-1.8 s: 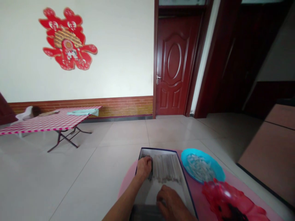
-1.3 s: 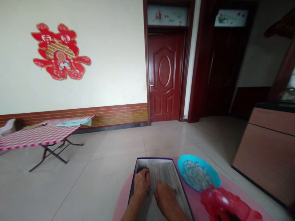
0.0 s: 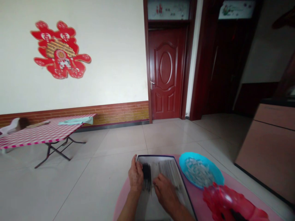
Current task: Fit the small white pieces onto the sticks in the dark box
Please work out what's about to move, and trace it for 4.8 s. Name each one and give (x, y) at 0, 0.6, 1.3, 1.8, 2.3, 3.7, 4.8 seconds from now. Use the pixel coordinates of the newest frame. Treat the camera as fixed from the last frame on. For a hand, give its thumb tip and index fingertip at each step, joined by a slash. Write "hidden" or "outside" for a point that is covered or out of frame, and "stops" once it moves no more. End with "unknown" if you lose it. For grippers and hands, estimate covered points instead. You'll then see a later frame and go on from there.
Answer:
translucent grey stick: (136, 158) (137, 158) (139, 159) (136, 159) (141, 160) (155, 165) (154, 165)
thin black stick: hidden hidden hidden hidden (157, 160) (165, 161) hidden
left hand: (138, 160)/(136, 155) (138, 161)/(136, 155) (140, 162)/(138, 156) (138, 162)/(136, 156) (142, 161)/(142, 157) (154, 168)/(156, 164) (153, 168)/(157, 164)
right hand: (158, 184)/(154, 186) (146, 176)/(144, 177) (146, 173)/(144, 175) (148, 173)/(144, 173) (154, 168)/(151, 164) (172, 155)/(170, 155) (159, 161)/(159, 161)

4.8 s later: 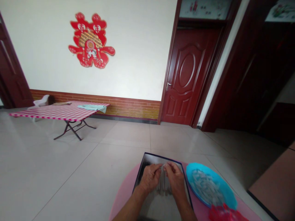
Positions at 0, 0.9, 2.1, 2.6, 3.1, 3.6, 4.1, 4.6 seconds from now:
translucent grey stick: (160, 166) (158, 163) (156, 164) (153, 160) (157, 165) (157, 166) stops
left hand: (159, 169)/(164, 165) (155, 165)/(158, 161) (155, 166)/(157, 163) (153, 164)/(155, 159) (156, 166)/(159, 163) (157, 168)/(160, 165) (158, 169)/(160, 171) (159, 169)/(161, 171)
right hand: (166, 164)/(166, 163) (169, 165)/(164, 162) outside (216, 202)/(217, 205) (162, 164)/(161, 162) (161, 166)/(160, 164) (162, 167)/(160, 165) (162, 166)/(161, 169)

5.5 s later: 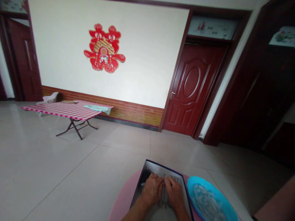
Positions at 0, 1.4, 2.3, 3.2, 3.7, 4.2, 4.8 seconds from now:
translucent grey stick: (160, 179) (161, 180) (161, 180) (153, 165) (150, 165) (148, 164) (152, 168)
left hand: (162, 182)/(164, 184) (161, 183)/(163, 184) (162, 183)/(164, 185) (158, 170)/(157, 171) unknown
right hand: (165, 176)/(164, 184) (167, 175)/(164, 184) (166, 176)/(163, 184) (161, 179)/(158, 187) (159, 187)/(155, 188) (148, 194)/(146, 189) (148, 189)/(145, 184)

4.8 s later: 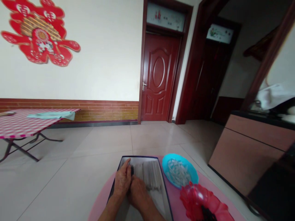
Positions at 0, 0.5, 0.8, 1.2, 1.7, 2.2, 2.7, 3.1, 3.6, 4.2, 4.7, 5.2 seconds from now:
translucent grey stick: (129, 163) (130, 162) (129, 162) (130, 162) (132, 164) (132, 164) (134, 164) (134, 164) (134, 164) (136, 166) stops
small white piece: hidden hidden hidden hidden hidden (145, 155) (139, 161) (139, 161) (140, 163) (140, 164) stops
left hand: (128, 165)/(131, 159) (129, 165)/(130, 159) (129, 164)/(131, 159) (130, 165)/(132, 160) (132, 166)/(134, 161) (132, 166)/(134, 160) (133, 167)/(136, 161) (134, 168)/(136, 161) (133, 167)/(136, 161) (135, 169)/(139, 163) (136, 170)/(138, 165) (134, 169)/(137, 172)
right hand: (127, 184)/(124, 180) (130, 176)/(128, 177) (150, 164)/(147, 165) (174, 171)/(172, 172) unknown

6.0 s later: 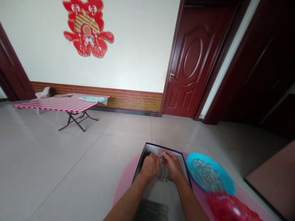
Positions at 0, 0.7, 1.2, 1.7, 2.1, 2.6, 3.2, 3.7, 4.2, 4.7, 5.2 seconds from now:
left hand: (157, 158)/(159, 163) (157, 160)/(158, 163) (160, 158)/(161, 159) (161, 155)/(161, 155) (159, 154)/(160, 153) (159, 155)/(161, 155) (159, 155)/(160, 153) (160, 156)/(161, 156) stops
right hand: (163, 152)/(162, 150) (163, 154)/(163, 154) (165, 151)/(166, 155) (166, 150)/(164, 153) (166, 152)/(163, 150) (166, 152)/(164, 157) (166, 152)/(164, 150) (166, 151)/(166, 157) (166, 152)/(164, 152) (166, 153)/(164, 156) (166, 153)/(164, 158)

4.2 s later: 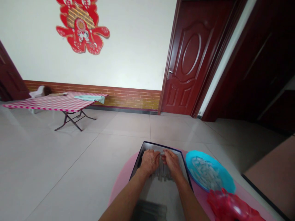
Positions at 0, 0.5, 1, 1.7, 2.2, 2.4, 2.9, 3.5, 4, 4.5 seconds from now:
left hand: (158, 155)/(160, 155) (157, 155)/(159, 155) (158, 155)/(160, 156) (160, 155)/(161, 155) (161, 154)/(162, 162) (161, 154)/(160, 162) (159, 155)/(162, 158) (159, 154)/(161, 152) (159, 155)/(161, 151) (160, 153)/(161, 155)
right hand: (164, 151)/(162, 151) (165, 152)/(162, 154) (164, 151)/(163, 157) (165, 150)/(165, 150) (166, 148)/(163, 149) (166, 149)/(163, 150) (164, 148)/(161, 149) (164, 148)/(161, 149) (164, 148)/(162, 149) (174, 146)/(169, 146)

